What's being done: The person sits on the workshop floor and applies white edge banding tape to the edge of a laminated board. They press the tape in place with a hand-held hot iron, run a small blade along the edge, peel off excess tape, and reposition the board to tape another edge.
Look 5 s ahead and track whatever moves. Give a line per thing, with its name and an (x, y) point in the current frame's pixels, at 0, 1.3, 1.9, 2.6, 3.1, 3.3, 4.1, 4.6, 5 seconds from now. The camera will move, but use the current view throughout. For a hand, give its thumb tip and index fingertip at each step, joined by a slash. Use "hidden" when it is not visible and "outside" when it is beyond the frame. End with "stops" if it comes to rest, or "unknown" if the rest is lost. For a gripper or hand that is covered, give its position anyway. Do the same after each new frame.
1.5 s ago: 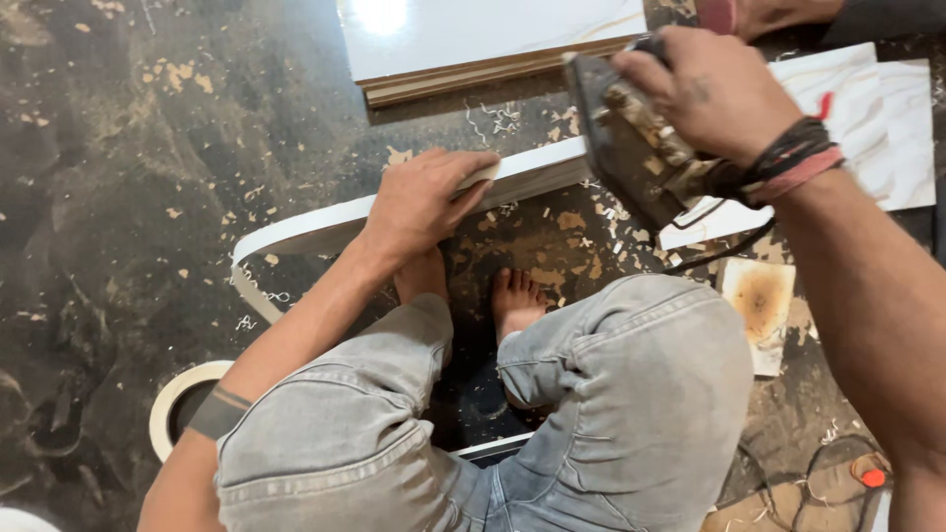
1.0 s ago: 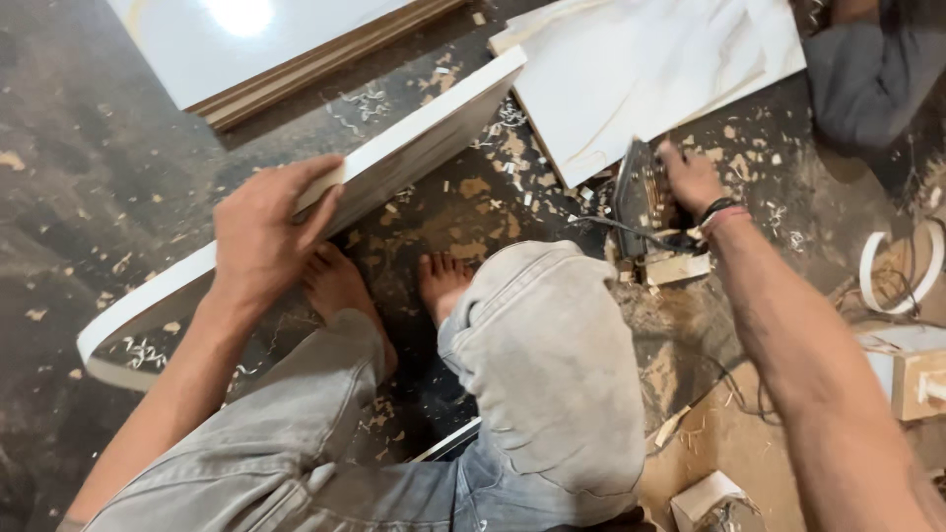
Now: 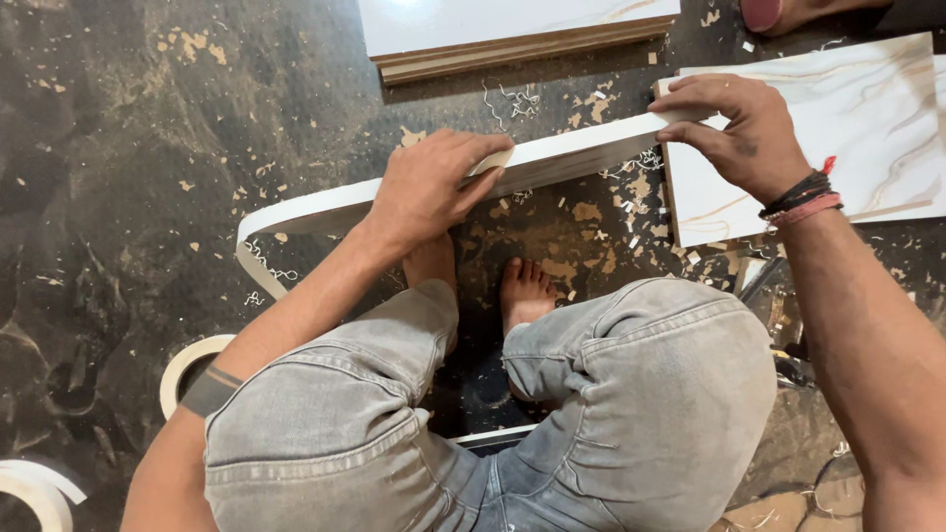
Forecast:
metal hot iron with black handle: (769, 307) (769, 307) (769, 307) (769, 307) (760, 322) (761, 311) (586, 149) (591, 151) (697, 128)
white marble-patterned laminated board: (517, 166) (510, 169) (542, 161) (532, 164) (528, 163) (524, 166) (509, 169) (506, 171) (528, 170)
white edge banding tape strip: (310, 204) (297, 213) (335, 178) (316, 176) (306, 176) (304, 177) (302, 176) (267, 187) (262, 186)
left hand: (498, 167)/(505, 144) (490, 180)/(486, 155) (530, 171)/(525, 141) (486, 173)/(476, 145) (470, 173)/(461, 146) (475, 168)/(461, 147) (480, 164)/(466, 142) (421, 176)/(406, 155) (418, 175)/(404, 151)
right hand: (659, 133)/(656, 102) (594, 100)/(594, 38) (640, 116)/(639, 69) (723, 95)/(730, 41) (780, 293)/(785, 305) (779, 273)/(776, 269) (614, 44)/(617, 62) (632, 52)/(639, 61) (757, 28)/(752, 39)

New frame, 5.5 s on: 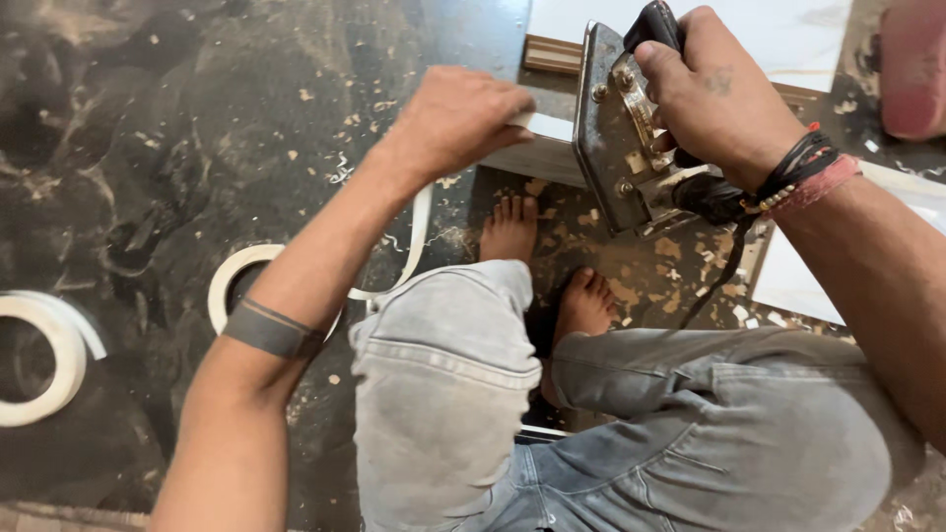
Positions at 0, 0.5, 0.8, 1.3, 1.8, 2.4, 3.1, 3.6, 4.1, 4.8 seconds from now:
metal hot iron with black handle: (633, 133) (603, 139) (605, 152) (607, 139) (830, 192) (802, 177) (522, 123) (499, 121) (490, 122) (507, 121)
white marble-patterned laminated board: (559, 151) (528, 151) (523, 159) (531, 154) (691, 193) (674, 182) (511, 153) stops
white edge banding tape strip: (423, 204) (416, 194) (414, 191) (406, 203) (631, 119) (480, 120) (491, 115) (501, 117) (479, 107) (504, 130)
left hand: (528, 138)/(521, 112) (493, 128)/(487, 106) (493, 132)/(484, 107) (498, 141)/(490, 116) (615, 143)/(609, 101) (503, 138)/(516, 113) (495, 120)/(493, 107) (502, 112)/(499, 119) (480, 107)/(478, 94) (501, 144)/(509, 111)
right hand: (643, 50)/(662, 59) (601, 52)/(619, 49) (591, 56)/(619, 47) (608, 78)/(634, 71) (882, 142)/(889, 143) (847, 119)/(854, 120) (553, 46)/(571, 31) (550, 36)/(571, 31) (549, 40)/(573, 35) (551, 53)/(564, 65)

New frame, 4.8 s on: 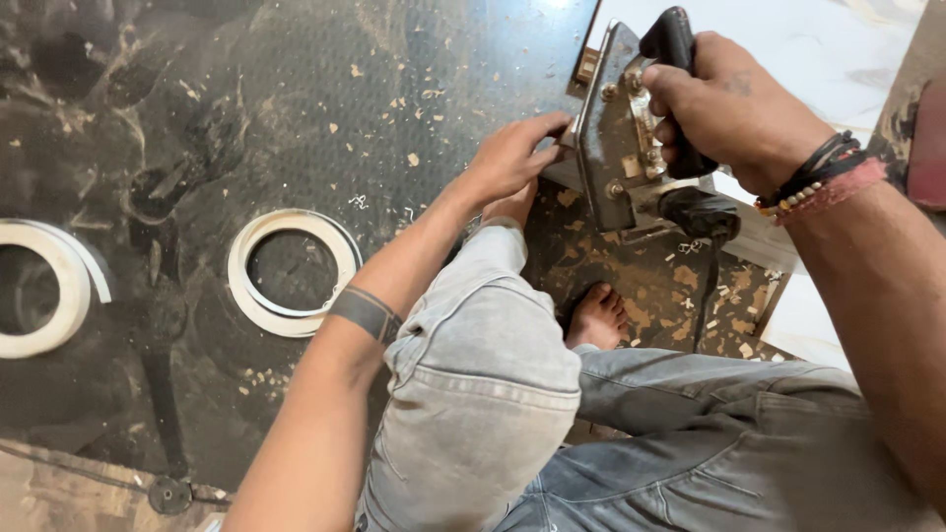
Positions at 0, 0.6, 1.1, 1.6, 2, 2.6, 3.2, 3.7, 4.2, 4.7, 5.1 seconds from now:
metal hot iron with black handle: (625, 129) outside (833, 456) outside stops
white marble-patterned laminated board: (569, 163) (735, 218) (758, 231) (772, 216) (749, 203) (794, 210) (756, 212) (782, 219) (787, 220) (783, 225) (784, 234)
left hand: (560, 150)/(573, 120) (564, 157)/(574, 131) (588, 193)/(629, 126) (659, 174)/(666, 145) (665, 172)/(667, 145) (599, 146)/(594, 125) (735, 194)/(846, 124) (643, 181)/(655, 117) (630, 178)/(612, 137) (631, 191)/(608, 150) (626, 198)/(614, 156)
right hand: (650, 70)/(655, 84) outside (845, 440)/(864, 443) (786, 235)/(820, 210) (751, 203)/(772, 191) (701, 156)/(741, 93) (787, 146)/(785, 163) (726, 122)/(729, 161) (875, 182)/(853, 224) (771, 169)/(756, 168) outside

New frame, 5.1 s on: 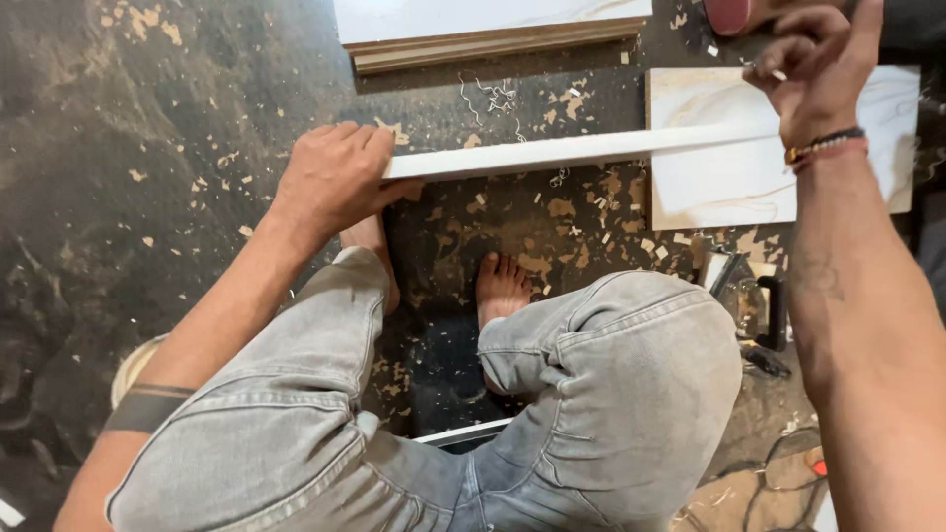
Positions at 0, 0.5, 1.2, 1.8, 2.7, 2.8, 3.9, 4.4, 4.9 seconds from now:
right hand: outside/(778, 36) (395, 128)/(412, 109) (823, 74)/(763, 93) (786, 129)/(780, 131) (787, 130)/(795, 137) (784, 127)/(786, 134) (825, 60)/(802, 78) (473, 129)/(476, 60) unknown

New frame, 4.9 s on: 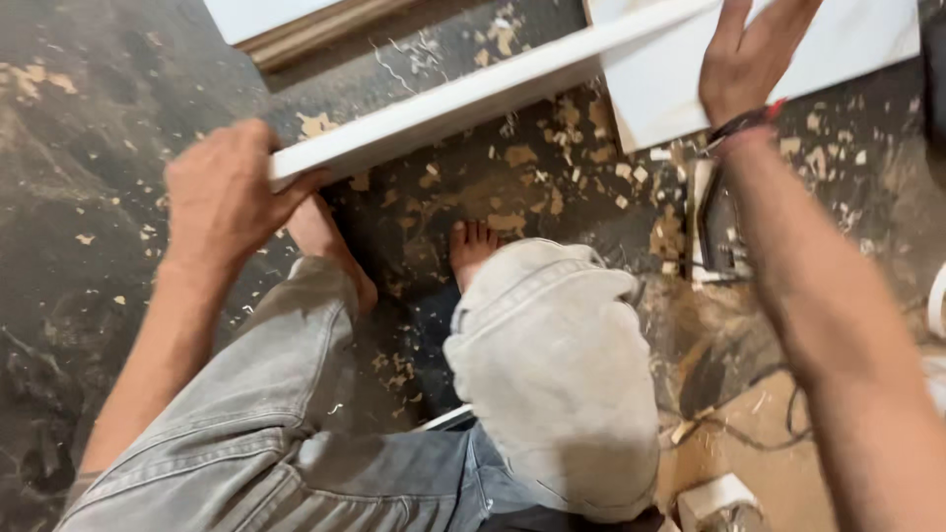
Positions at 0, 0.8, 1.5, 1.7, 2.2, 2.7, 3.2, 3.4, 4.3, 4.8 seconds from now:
white marble-patterned laminated board: (488, 98) (495, 88) (485, 81) (485, 81) (485, 81) (499, 85) (468, 116) (472, 127) (524, 98) (520, 113)
flat dark metal blade: hidden hidden (547, 194) (484, 168) (462, 167) (412, 145) (365, 124) (175, 90) outside (394, 39)
left hand: (324, 175)/(273, 151) (343, 181)/(302, 88) (443, 163)/(432, 106) (489, 184)/(490, 108) (474, 171)/(480, 130) (331, 115)/(375, 57) (347, 135)/(380, 114) (373, 145)/(381, 130) (569, 49)/(557, 43) (551, 66)/(575, 54)

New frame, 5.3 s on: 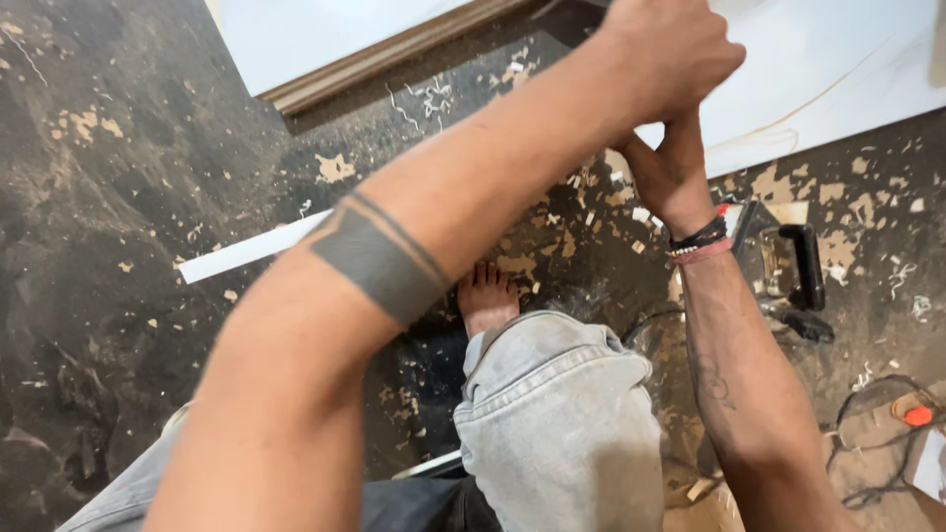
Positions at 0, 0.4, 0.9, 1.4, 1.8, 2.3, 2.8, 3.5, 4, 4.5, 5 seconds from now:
white marble-patterned laminated board: (303, 231) (461, 160) (461, 160) (447, 173) (445, 167) (441, 156) (406, 173) (423, 165) (463, 170) (518, 201) (739, 93)
flat dark metal blade: (573, 21) outside (417, 60) (482, 138) (425, 144) (397, 141) (260, 199) (553, 167) (495, 245) hidden hidden
left hand: (678, 81)/(686, 68) (425, 8)/(419, 7) (321, 89)/(304, 12) (311, 228)/(275, 195) (311, 218)/(271, 191) (305, 205)/(266, 176) (308, 209)/(260, 177) (279, 209)/(248, 181) (287, 242)/(276, 215) (353, 330)/(341, 253) (328, 303)/(317, 237)
right hand: (606, 136)/(649, 76) (653, 112)/(740, 38) (436, 40)/outside (515, 128)/(481, 127) (461, 123)/(424, 134) (411, 112)/(394, 127) (272, 168)/(249, 186) (497, 107)/(475, 81) (485, 210)/(459, 201) (552, 229)/(540, 220) (775, 138)/(769, 149)

